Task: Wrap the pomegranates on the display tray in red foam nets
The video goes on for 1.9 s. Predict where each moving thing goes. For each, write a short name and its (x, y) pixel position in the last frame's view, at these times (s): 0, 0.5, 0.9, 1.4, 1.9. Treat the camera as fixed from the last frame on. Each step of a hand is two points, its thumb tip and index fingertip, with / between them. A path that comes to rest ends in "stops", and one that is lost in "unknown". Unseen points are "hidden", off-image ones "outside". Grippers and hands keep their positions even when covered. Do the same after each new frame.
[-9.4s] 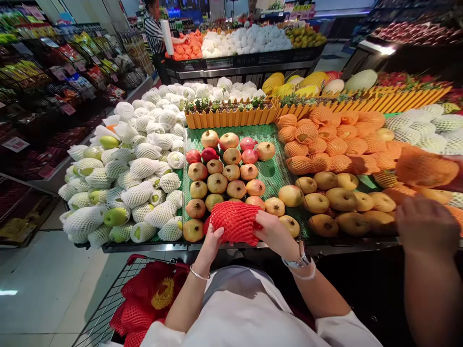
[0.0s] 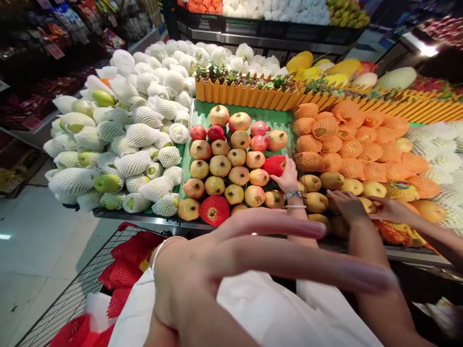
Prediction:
red foam net: hidden hidden (140, 252) (169, 248) (217, 221)

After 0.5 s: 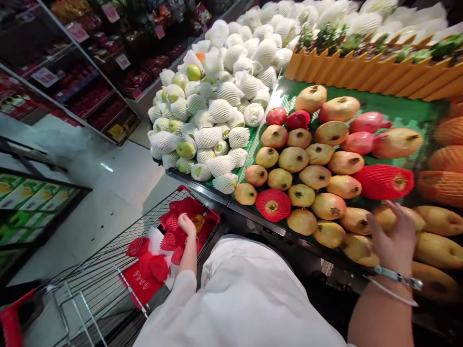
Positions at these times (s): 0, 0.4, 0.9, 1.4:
red foam net: hidden (191, 211) (220, 219) (283, 214)
left hand: (195, 204)/(196, 203) (217, 214)/(215, 210) (203, 202)/(205, 204) (265, 203)/(264, 200)

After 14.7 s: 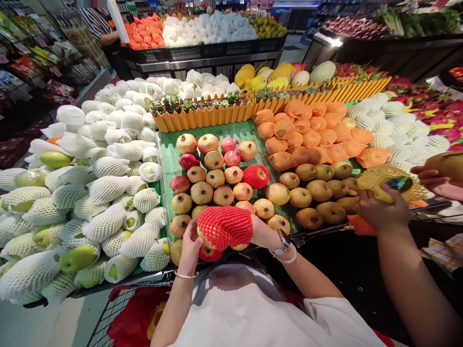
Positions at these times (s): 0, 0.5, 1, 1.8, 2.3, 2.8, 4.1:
red foam net: (225, 227) (226, 225) (220, 227) (216, 235) (215, 233) (208, 233) (202, 238)
left hand: (201, 237)/(201, 217) (205, 233)/(203, 217) (214, 240)/(203, 222) (214, 251)/(208, 234) (204, 241)/(195, 224) (198, 239)/(196, 223) (174, 235)/(193, 224)

